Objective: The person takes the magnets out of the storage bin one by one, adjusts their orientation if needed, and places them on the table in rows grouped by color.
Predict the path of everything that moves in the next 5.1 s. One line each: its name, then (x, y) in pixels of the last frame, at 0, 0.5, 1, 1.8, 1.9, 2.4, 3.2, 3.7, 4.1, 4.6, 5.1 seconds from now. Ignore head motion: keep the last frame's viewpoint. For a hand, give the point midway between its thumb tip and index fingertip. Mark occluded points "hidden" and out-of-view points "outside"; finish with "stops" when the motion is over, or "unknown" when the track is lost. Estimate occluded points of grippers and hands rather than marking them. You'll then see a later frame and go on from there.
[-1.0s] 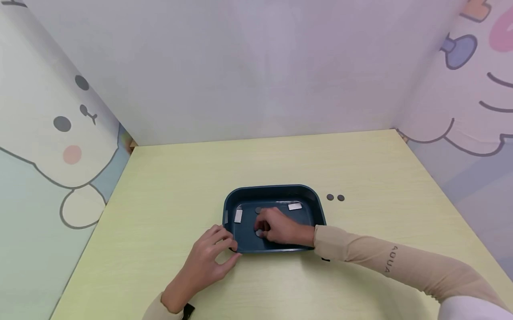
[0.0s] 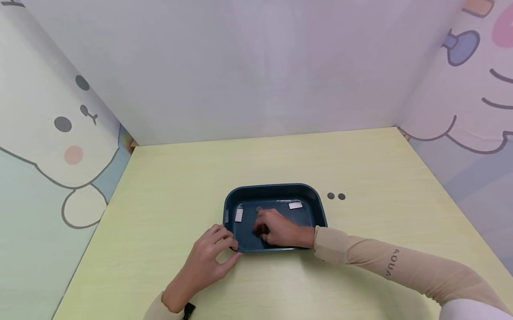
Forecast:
dark gray round magnet: (260, 233) (259, 233) (258, 227) (266, 221) (268, 221) (274, 222) (284, 220) (292, 218) (299, 214) (308, 213) (317, 210)
right hand: (257, 237) (257, 237) (257, 230) (267, 224) (269, 224) (276, 224) (287, 222) (294, 220) (302, 217) (311, 216) (321, 212)

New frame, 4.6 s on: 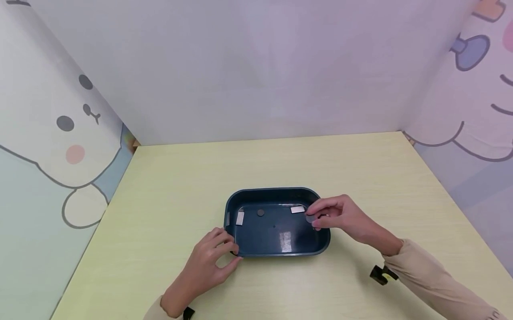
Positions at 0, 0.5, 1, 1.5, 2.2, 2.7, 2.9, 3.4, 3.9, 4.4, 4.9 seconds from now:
dark gray round magnet: (310, 219) (320, 216) (326, 213) (332, 211) (343, 208) (348, 208) (350, 206) (354, 203) stops
right hand: (314, 222) (324, 218) (331, 216) (338, 213) (349, 209) (354, 209) (356, 207) (360, 204) stops

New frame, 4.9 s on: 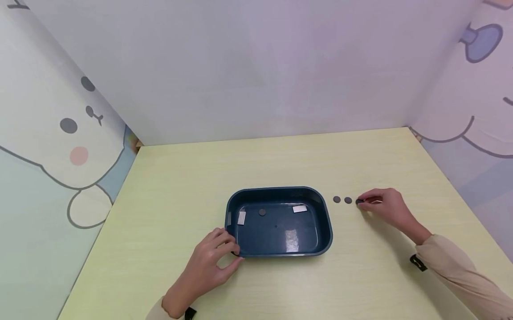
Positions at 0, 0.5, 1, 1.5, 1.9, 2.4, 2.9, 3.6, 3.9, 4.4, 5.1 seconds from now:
right hand: (364, 205) (363, 203) (362, 203) (363, 203) (364, 203) (360, 198) (353, 198) (342, 200) (335, 200) (321, 201) (308, 203)

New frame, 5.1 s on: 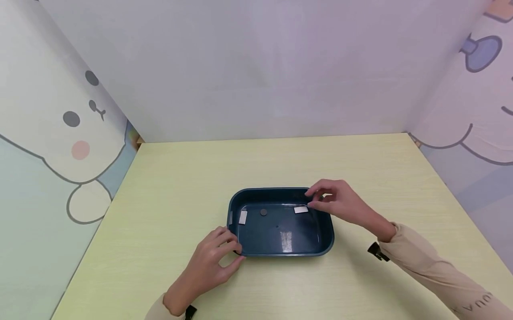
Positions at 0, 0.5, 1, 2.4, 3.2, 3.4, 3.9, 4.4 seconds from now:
dark gray round magnet: (264, 212) (264, 212) (264, 212) (264, 212) (264, 212) (263, 212) (268, 217) (272, 223)
right hand: (310, 203) (301, 205) (291, 208) (268, 214) (265, 220) (264, 220) (269, 225) (273, 228)

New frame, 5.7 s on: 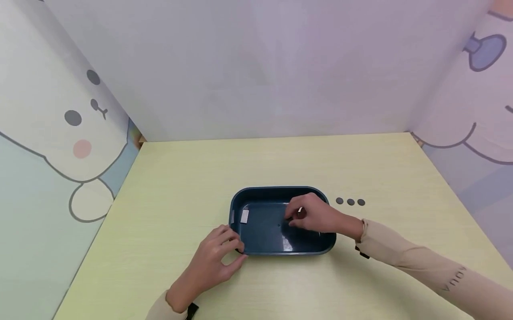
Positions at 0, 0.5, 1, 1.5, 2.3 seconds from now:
dark gray round magnet: (289, 221) (302, 216) (313, 215) (320, 212) (335, 212)
right hand: (288, 225) (300, 219) (313, 220) (322, 218) (337, 216)

